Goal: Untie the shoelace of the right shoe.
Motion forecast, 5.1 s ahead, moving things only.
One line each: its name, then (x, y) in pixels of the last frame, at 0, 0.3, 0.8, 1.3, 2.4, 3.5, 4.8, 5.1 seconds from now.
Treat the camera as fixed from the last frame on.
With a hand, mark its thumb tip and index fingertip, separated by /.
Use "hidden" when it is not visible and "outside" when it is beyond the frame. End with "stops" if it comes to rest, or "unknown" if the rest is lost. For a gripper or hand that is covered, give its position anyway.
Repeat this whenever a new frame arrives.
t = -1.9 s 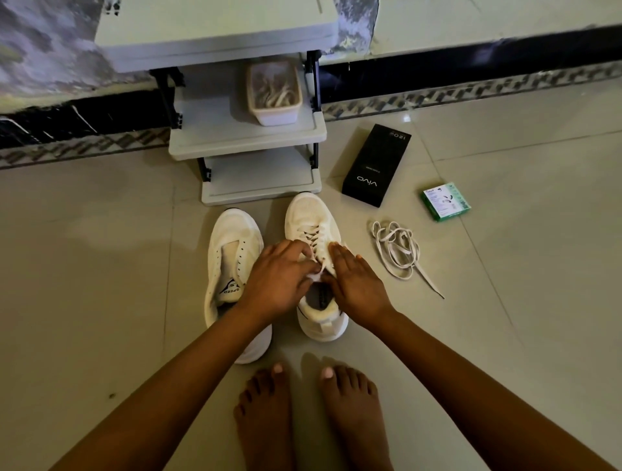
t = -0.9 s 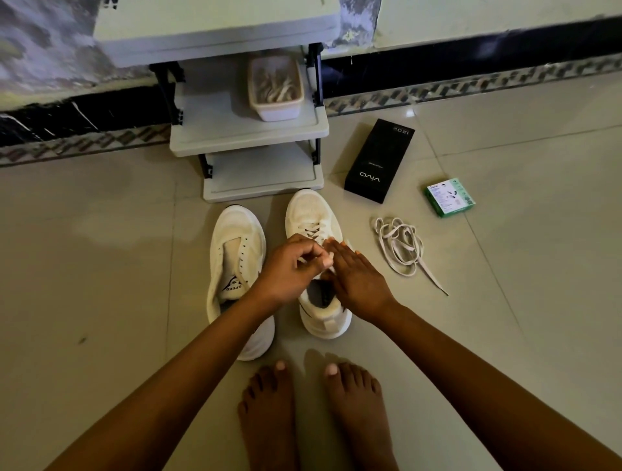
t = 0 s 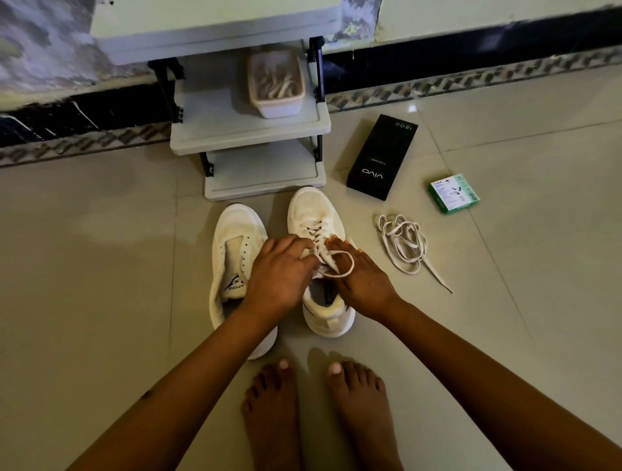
white shoelace: (326, 253) (326, 243) (331, 256) (327, 249) (326, 251) (327, 256) (311, 236) (315, 237)
left hand: (313, 269)/(316, 258) (334, 262)/(338, 260) (321, 264)/(329, 248) (331, 260)/(336, 252) (315, 267)/(321, 252) (336, 286)/(331, 280) (316, 273)/(311, 257) (317, 278)/(312, 265)
right hand: (327, 270)/(326, 235) (325, 269)/(328, 238) (327, 275)/(327, 242) (325, 272)/(329, 237) (326, 270)/(328, 237) (323, 276)/(328, 237) (316, 256)/(322, 252) (312, 263)/(313, 261)

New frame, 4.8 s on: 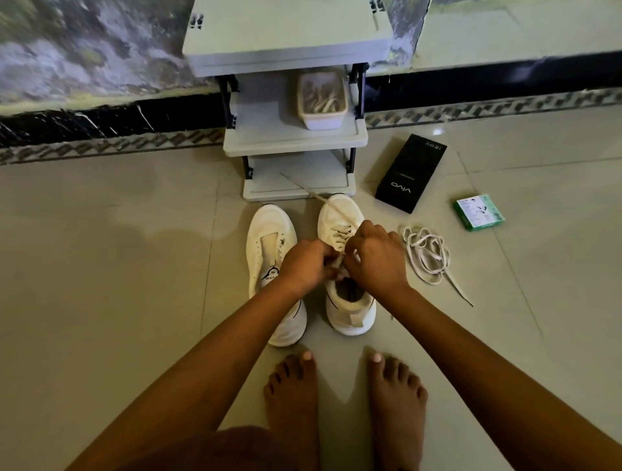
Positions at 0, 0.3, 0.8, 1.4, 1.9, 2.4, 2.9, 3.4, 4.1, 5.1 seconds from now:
white shoelace: (342, 238) (346, 239) (344, 238) (343, 244) (344, 241) (346, 239) (341, 244) (345, 247) (341, 246) (334, 228)
right hand: (345, 256)/(351, 254) (341, 262)/(342, 261) (334, 255)/(334, 259) (360, 288)/(363, 276) (343, 259)/(344, 254) (346, 250)/(347, 257) (356, 289)/(358, 278) (350, 274)/(354, 266) (361, 294)/(360, 282) (323, 217)/(327, 219)

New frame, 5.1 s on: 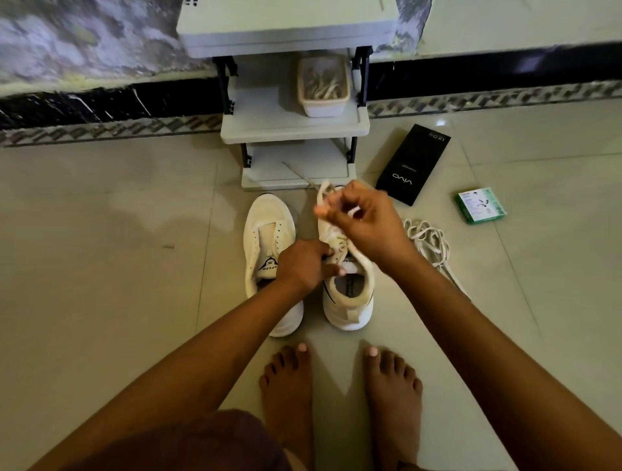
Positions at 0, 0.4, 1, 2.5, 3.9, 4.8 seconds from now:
white shoelace: (332, 218) (343, 227) (342, 230) (347, 232) (354, 237) (357, 239)
left hand: (348, 266)/(332, 249) (344, 265)/(332, 244) (337, 259)/(331, 251) (346, 244)/(347, 240) (350, 246)/(352, 244) (343, 252)/(348, 237)
right hand: (321, 207)/(325, 210) (350, 263)/(356, 226) (352, 262)/(358, 242) (342, 258)/(353, 232) (340, 262)/(347, 239) (343, 262)/(348, 238)

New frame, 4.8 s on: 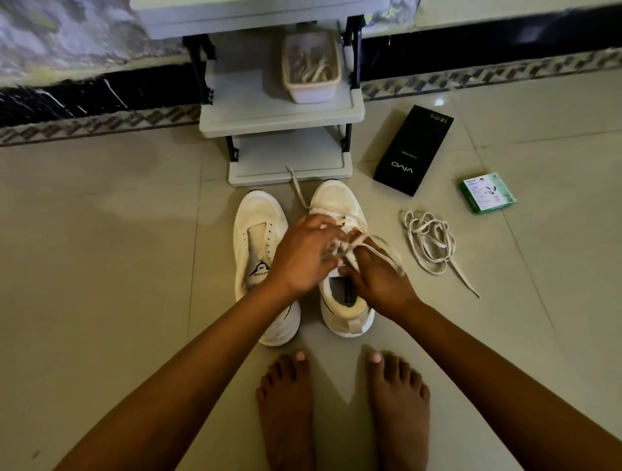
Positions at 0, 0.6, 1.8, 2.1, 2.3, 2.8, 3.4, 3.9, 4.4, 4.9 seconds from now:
white shoelace: (355, 239) (351, 245) (342, 214) (341, 224) (341, 224) (335, 220) (336, 222) (337, 229) (337, 230) (334, 226)
left hand: (340, 255)/(345, 237) (338, 263)/(344, 249) (312, 183)/(312, 167) (339, 266)/(337, 231) (340, 267)/(337, 233) (344, 268)/(338, 242) (344, 267)/(335, 239) (346, 268)/(340, 246) stops
right hand: (341, 264)/(346, 237) (338, 265)/(343, 238) (341, 263)/(351, 227) (343, 261)/(354, 232) (351, 263)/(355, 237) (343, 269)/(353, 249) (347, 269)/(352, 259) (351, 269)/(351, 255) (337, 248)/(334, 234) (337, 243)/(333, 235)

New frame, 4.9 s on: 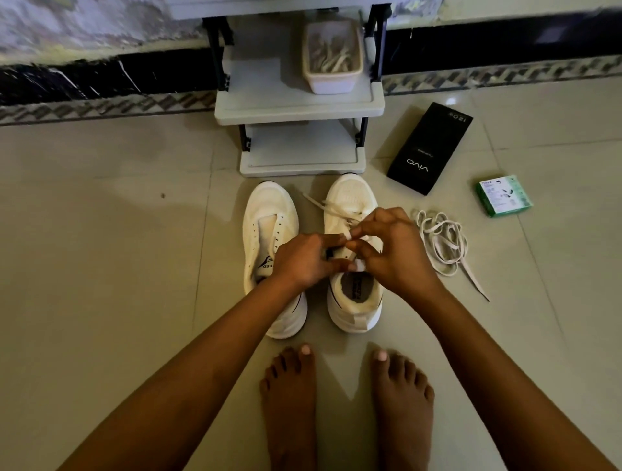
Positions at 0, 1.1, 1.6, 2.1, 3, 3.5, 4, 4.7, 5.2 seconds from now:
white shoelace: (348, 220) (344, 229) (342, 228) (346, 228) (356, 213) (350, 224) (355, 222) (361, 217) (359, 225)
left hand: (355, 262)/(348, 242) (358, 264)/(351, 242) (357, 262)/(349, 244) (356, 263)/(351, 238) (357, 263)/(348, 237) (343, 247)/(335, 250) (351, 250)/(353, 225) (368, 219)/(371, 211) (357, 240)/(362, 244)
right hand: (349, 238)/(346, 230) (361, 260)/(362, 254) (350, 243)/(349, 225) (355, 240)/(352, 239) (362, 174)/(365, 150) (369, 251)/(372, 224) (357, 263)/(366, 227) stops

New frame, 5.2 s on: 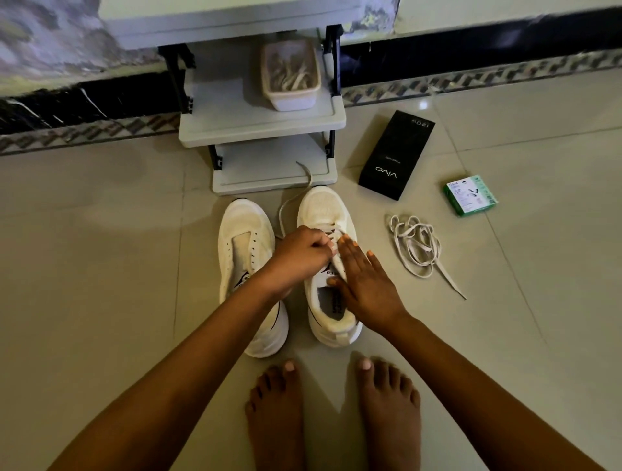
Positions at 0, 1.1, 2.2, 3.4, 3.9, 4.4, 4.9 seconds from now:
white shoelace: (331, 236) (330, 238) (338, 239) (340, 239) (339, 239) (342, 240) (323, 256)
left hand: (330, 251)/(335, 255) (347, 245)/(354, 242) (336, 251)/(340, 249) (341, 251)/(341, 248) (322, 248)/(327, 247) (322, 256)/(323, 252) (321, 250)/(332, 228)

